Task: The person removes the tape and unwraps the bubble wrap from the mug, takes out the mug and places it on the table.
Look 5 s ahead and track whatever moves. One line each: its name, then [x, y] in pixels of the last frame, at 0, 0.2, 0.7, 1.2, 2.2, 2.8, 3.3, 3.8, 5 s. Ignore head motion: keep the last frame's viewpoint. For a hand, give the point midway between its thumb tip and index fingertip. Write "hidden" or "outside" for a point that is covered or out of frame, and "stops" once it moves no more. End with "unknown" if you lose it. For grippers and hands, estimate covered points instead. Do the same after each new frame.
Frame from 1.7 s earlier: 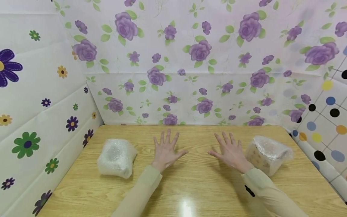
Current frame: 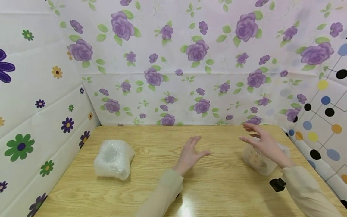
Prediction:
patterned ceramic mug: [259, 159] [259, 159] [259, 159] [259, 159] [259, 159] [263, 152] [263, 152] [262, 152] [237, 147]
clear bubble wrap sheet: [262, 159] [262, 159] [262, 159] [262, 159] [262, 159] [266, 152] [265, 152] [265, 152] [240, 147]
left hand: [203, 143] [207, 143] [216, 146] [227, 149] [241, 148] [248, 148] [250, 149] [249, 148] [224, 141]
right hand: [238, 130] [246, 130] [263, 131] [272, 138] [276, 145] [276, 145] [275, 146] [274, 145] [248, 141]

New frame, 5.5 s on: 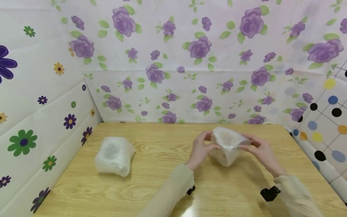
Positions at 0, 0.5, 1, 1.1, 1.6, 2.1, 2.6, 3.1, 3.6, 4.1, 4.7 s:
patterned ceramic mug: [225, 146] [215, 147] [206, 147] [205, 147] [198, 148] [194, 148] stops
clear bubble wrap sheet: [228, 146] [218, 147] [209, 147] [207, 147] [201, 148] [197, 148] stops
left hand: [214, 138] [204, 139] [196, 139] [194, 139] [188, 140] [183, 141] [182, 142] stops
right hand: [237, 139] [227, 140] [219, 139] [217, 139] [210, 140] [206, 141] [205, 142] stops

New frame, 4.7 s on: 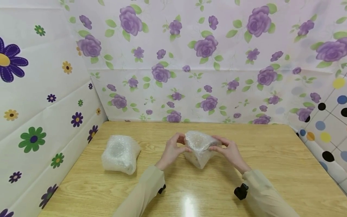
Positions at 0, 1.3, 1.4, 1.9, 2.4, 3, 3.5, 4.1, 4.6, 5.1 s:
left hand: [187, 143] [187, 143] [187, 143] [186, 143] [187, 144] [186, 143] [184, 141] [185, 148] [187, 151] [188, 150]
right hand: [209, 141] [209, 141] [209, 141] [208, 138] [203, 137] [201, 139] stops

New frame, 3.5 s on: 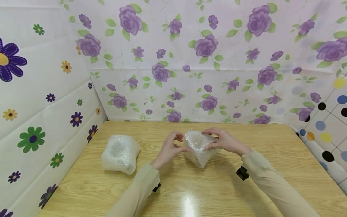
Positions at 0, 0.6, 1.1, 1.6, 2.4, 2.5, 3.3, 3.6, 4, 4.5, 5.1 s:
left hand: [184, 141] [185, 148] [187, 151] stops

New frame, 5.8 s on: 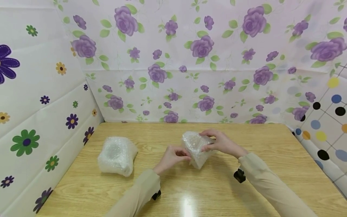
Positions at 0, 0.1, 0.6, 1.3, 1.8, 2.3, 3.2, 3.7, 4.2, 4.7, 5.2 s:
left hand: [188, 156] [187, 156] [186, 158] [181, 152] [179, 142] [183, 140] stops
right hand: [198, 141] [198, 141] [198, 141] [198, 141] [198, 140] [198, 141] [200, 136] [205, 131] [210, 127] [214, 127] [217, 130]

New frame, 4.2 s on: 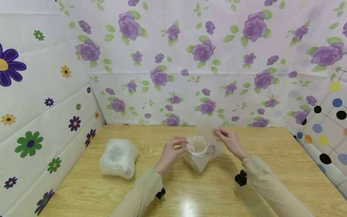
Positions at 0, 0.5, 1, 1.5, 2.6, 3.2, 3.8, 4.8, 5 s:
right hand: [211, 130] [215, 130] [219, 133] [222, 133] [207, 140] [202, 145] [201, 146] stops

